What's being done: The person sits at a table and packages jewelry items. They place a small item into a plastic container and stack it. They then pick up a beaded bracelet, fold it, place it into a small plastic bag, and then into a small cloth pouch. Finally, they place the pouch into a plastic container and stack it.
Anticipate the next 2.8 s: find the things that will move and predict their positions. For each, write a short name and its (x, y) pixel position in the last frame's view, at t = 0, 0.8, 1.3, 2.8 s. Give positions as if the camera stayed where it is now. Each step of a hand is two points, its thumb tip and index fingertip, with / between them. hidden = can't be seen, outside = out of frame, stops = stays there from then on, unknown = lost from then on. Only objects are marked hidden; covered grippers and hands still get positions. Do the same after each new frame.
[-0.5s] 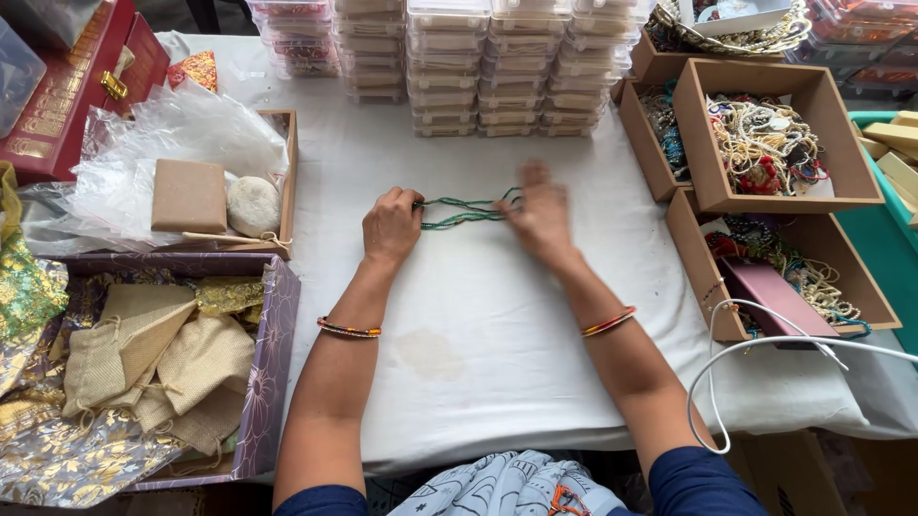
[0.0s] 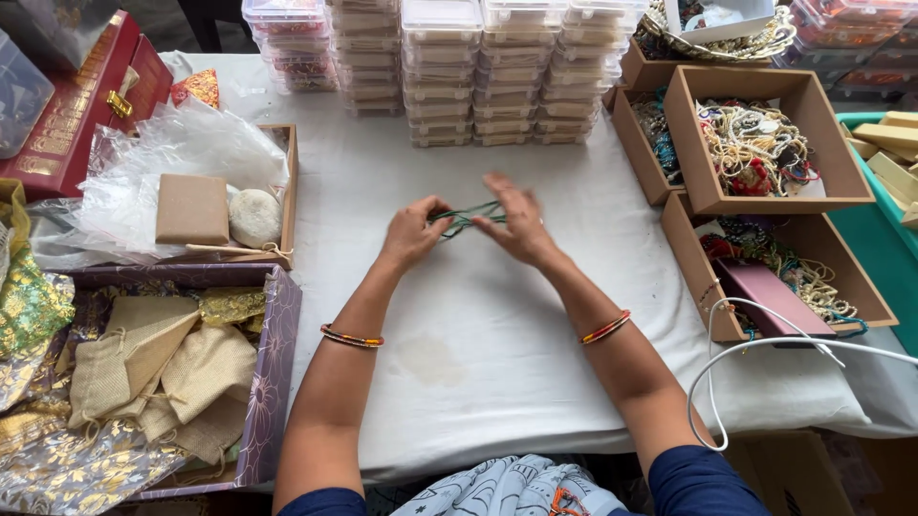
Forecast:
right hand: (480, 218)/(497, 179) (462, 228)/(478, 180) (501, 201)/(514, 163) (524, 185)/(519, 196)

